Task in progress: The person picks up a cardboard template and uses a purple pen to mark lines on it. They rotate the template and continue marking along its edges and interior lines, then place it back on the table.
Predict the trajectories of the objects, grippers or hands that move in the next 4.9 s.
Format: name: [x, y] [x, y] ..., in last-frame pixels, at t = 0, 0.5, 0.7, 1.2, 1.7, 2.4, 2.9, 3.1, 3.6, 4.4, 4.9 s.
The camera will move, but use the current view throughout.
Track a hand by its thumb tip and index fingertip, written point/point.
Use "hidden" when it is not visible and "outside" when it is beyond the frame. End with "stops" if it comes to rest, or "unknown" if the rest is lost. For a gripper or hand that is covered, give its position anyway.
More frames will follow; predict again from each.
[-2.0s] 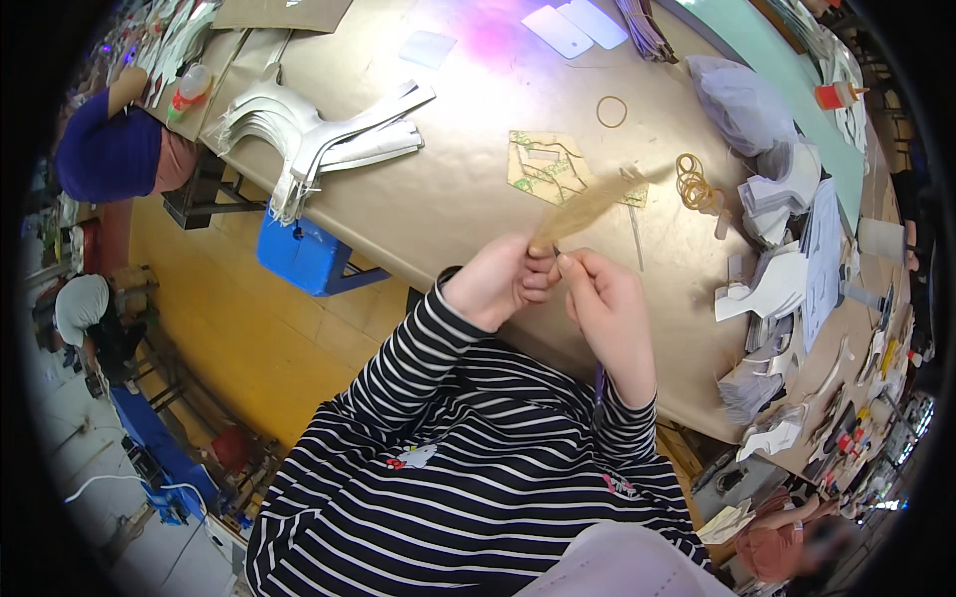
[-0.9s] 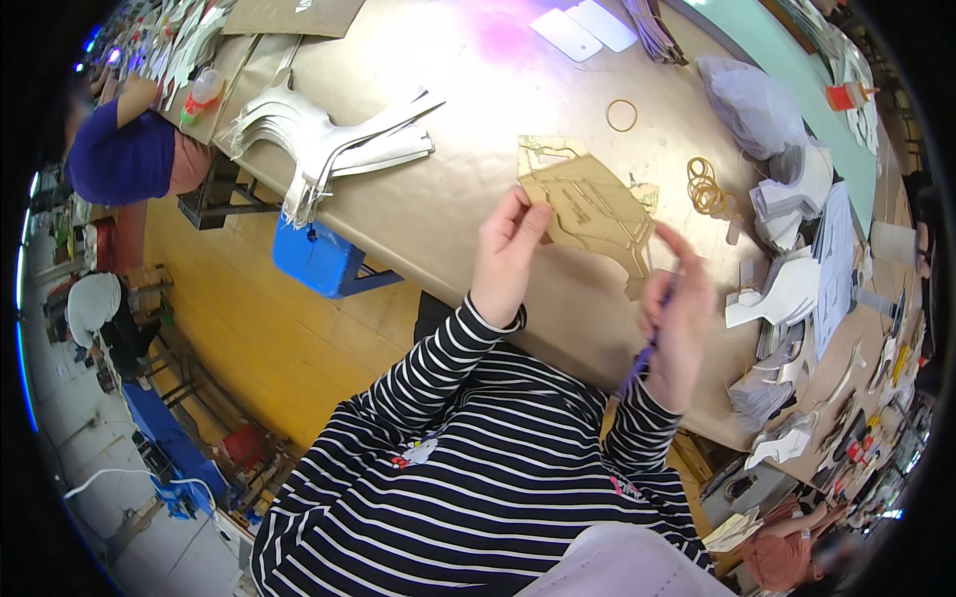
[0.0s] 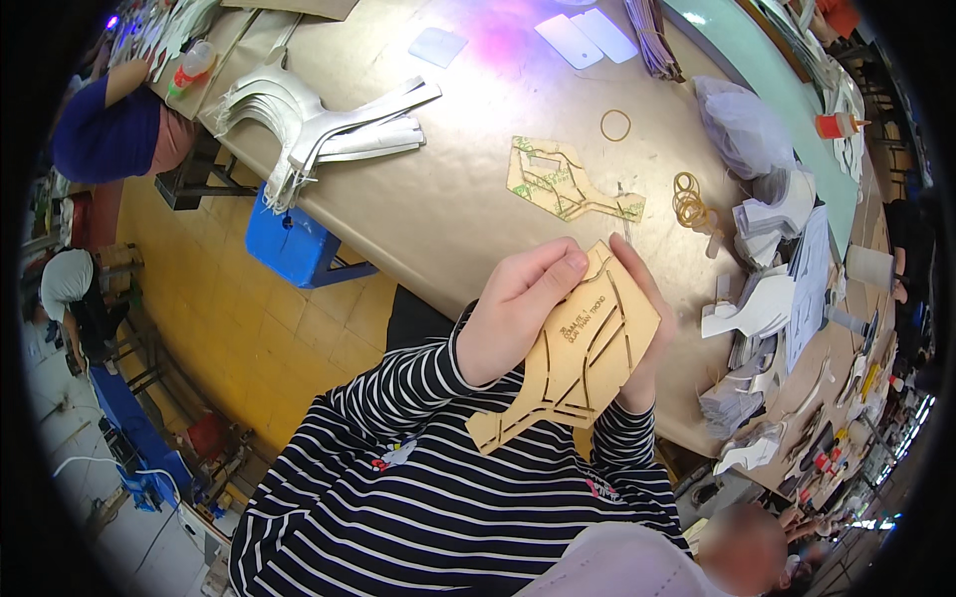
tan cardboard template with slots: [586, 346] [579, 359] [582, 363] [584, 373] [592, 380] [579, 388] [495, 331] [500, 292] [514, 320] [580, 362] [573, 375]
left hand: [580, 254]/[585, 291] [581, 268]/[583, 307] [584, 268]/[581, 311] [590, 282]/[581, 320] [596, 298]/[579, 329] [590, 298]/[586, 336] [556, 269]/[567, 301] [536, 268]/[534, 289] [544, 257]/[550, 288] [578, 277]/[579, 314] [582, 288]/[581, 323]
right hand: [589, 302]/[614, 240] [584, 311]/[616, 249] [582, 311]/[622, 248] [586, 316]/[621, 255] [583, 335]/[606, 272] [588, 332]/[620, 271] [588, 303]/[598, 253] [569, 295]/[583, 240] [569, 289]/[575, 234] [584, 323]/[589, 303] [587, 327]/[585, 316]

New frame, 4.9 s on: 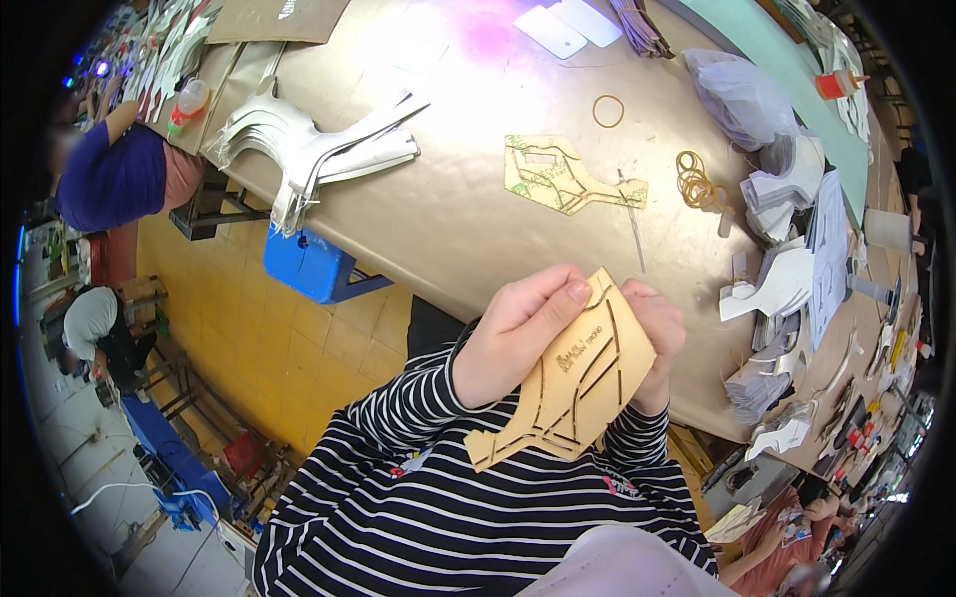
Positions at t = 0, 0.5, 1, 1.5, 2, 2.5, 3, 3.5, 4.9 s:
tan cardboard template with slots: [580, 373] [585, 377] [583, 384] [601, 371] [597, 373] [603, 378] [597, 372] [606, 372] [580, 283]
left hand: [581, 284]/[585, 319] [588, 295]/[586, 326] [596, 298]/[588, 332] [593, 292]/[584, 318] [595, 285]/[587, 323] [597, 291]/[587, 323] [594, 286]/[588, 322] [596, 285]/[589, 320] [554, 234]/[559, 246]
right hand: [593, 323]/[589, 312] [582, 340]/[592, 309] [586, 339]/[592, 313] [575, 332]/[589, 309] [580, 330]/[594, 307] [587, 318]/[597, 297] [585, 336]/[597, 297] [582, 317]/[599, 293] [625, 281]/[626, 262]

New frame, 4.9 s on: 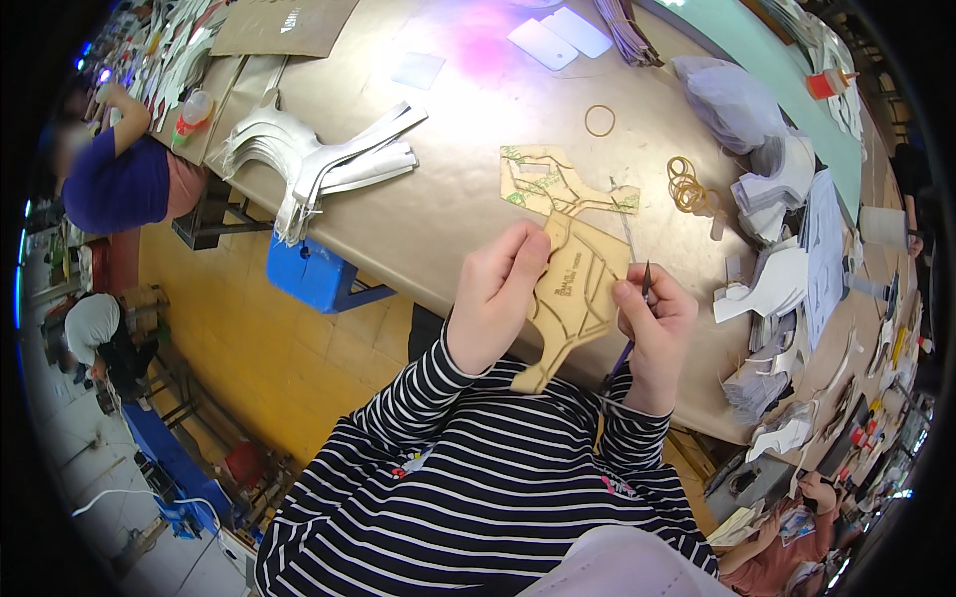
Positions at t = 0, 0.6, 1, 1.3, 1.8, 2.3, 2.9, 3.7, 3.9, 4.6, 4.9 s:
tan cardboard template with slots: [574, 287] [572, 249] [576, 261] [571, 264] [560, 270] [557, 266] [561, 304] [547, 314] [546, 321] [541, 327] [534, 335]
purple pen: [629, 343] [600, 352] [605, 386] [606, 385] [607, 352] [574, 398] [619, 358] hidden hidden hidden hidden
left hand: [547, 239]/[553, 251] [565, 265]/[569, 253] [566, 276]/[560, 282] [565, 278]/[559, 282] [558, 282]/[569, 253] [555, 271]/[560, 249] [555, 281]/[584, 272] [570, 311]/[573, 260] [570, 317]/[575, 269] [567, 319]/[569, 276] [560, 333]/[567, 292]
right hand: [618, 284]/[618, 265] [611, 280]/[594, 285] [583, 290]/[565, 301] [580, 291]/[562, 302] [581, 287]/[570, 317] [566, 287]/[557, 299] [592, 298]/[578, 328] [588, 320]/[580, 312] [583, 324]/[579, 321] [580, 326]/[578, 322] [572, 344]/[568, 342]

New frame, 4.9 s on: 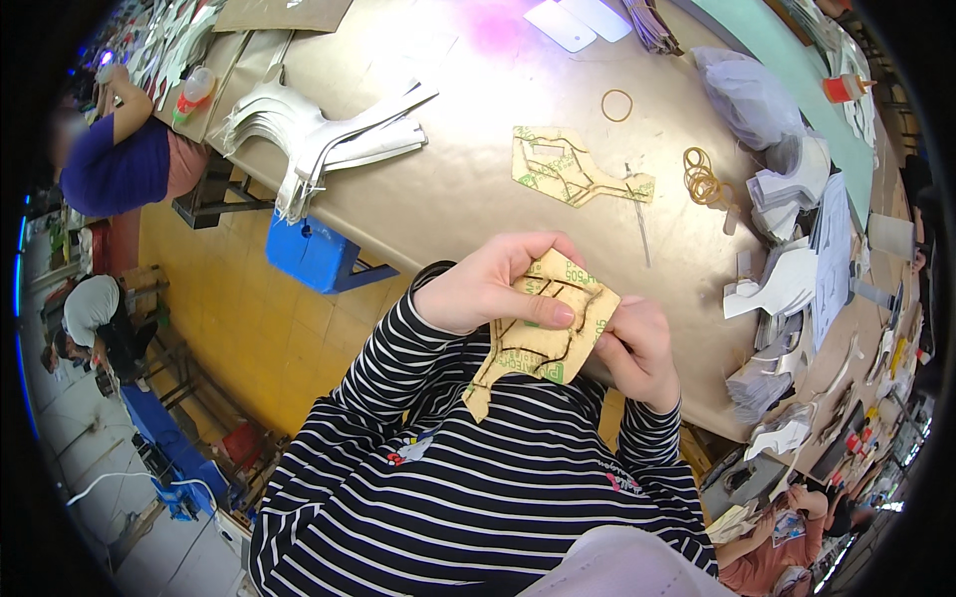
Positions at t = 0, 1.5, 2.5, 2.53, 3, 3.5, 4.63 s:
tan cardboard template with slots: [545, 324] [533, 328] [540, 342] stops
left hand: [572, 322]/[581, 280] [559, 323]/[576, 303] [564, 337]/[569, 320] [564, 336]/[570, 320] [565, 339]/[572, 322] [564, 339]/[569, 324] [558, 336]/[575, 318]
right hand: [583, 334]/[579, 332] [573, 334]/[560, 284] [580, 351]/[570, 298] [580, 351]/[570, 299] [583, 343]/[566, 296] [583, 350]/[566, 304] [576, 344]/[562, 294]

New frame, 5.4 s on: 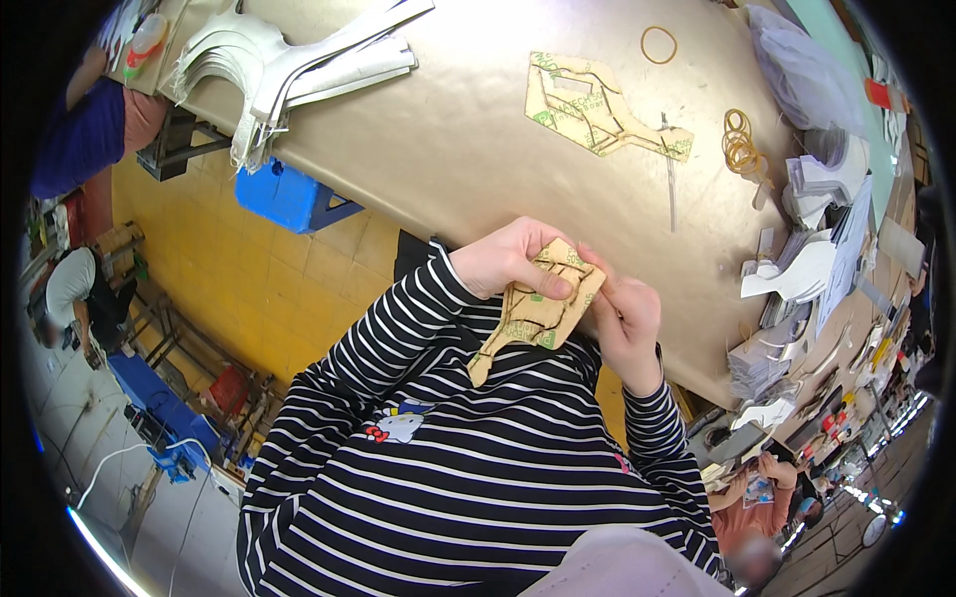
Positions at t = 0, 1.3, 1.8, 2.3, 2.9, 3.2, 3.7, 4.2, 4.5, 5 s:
tan cardboard template with slots: [544, 301] [545, 296] [549, 292] [549, 294] [555, 289] [566, 301] [575, 281] [577, 196] [544, 152] [542, 174]
purple pen: hidden hidden hidden hidden hidden hidden [628, 281] [619, 318] [600, 312] [610, 323]
left hand: [569, 294]/[585, 275] [571, 276]/[584, 262] [574, 271]/[586, 261] [573, 274]/[588, 259] [582, 270]/[590, 253] [596, 276]/[596, 263] [605, 261]/[602, 233] [615, 271]/[617, 214] [579, 192]/[583, 182] [571, 200]/[570, 189]
right hand: [594, 287]/[582, 248] [599, 267]/[584, 234] [594, 264]/[589, 230] [596, 268]/[583, 236] [607, 264]/[597, 224] [623, 287]/[622, 235] [625, 292]/[615, 255] [638, 241]/[626, 215] [608, 212]/[587, 218] [588, 209]/[572, 217]

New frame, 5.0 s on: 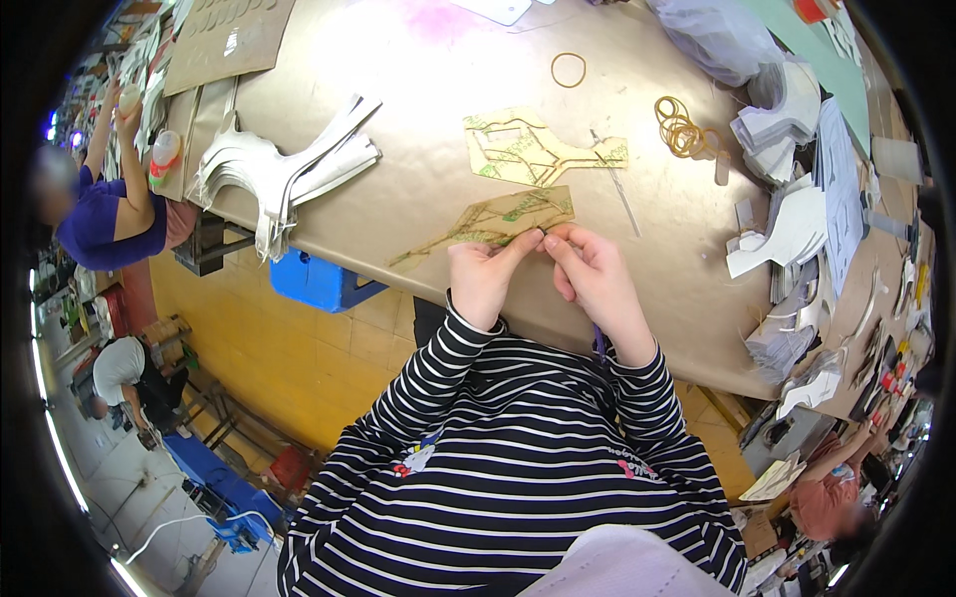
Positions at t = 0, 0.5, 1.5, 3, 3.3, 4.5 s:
tan cardboard template with slots: [503, 219] [498, 224] [490, 225] [482, 263] [477, 262] [530, 183]
purple pen: [597, 337] [537, 222] [538, 221] [587, 359] [531, 236] [565, 246]
left hand: [534, 235]/[533, 226] [529, 228]/[521, 210] [528, 232]/[517, 209] [518, 240]/[511, 228] [515, 240]/[507, 226] [519, 242]/[529, 215]
right hand: [550, 239]/[540, 249] [544, 233]/[537, 240] [546, 231]/[559, 191] [543, 240]/[531, 200] [538, 249]/[530, 205] [568, 257]/[580, 184]

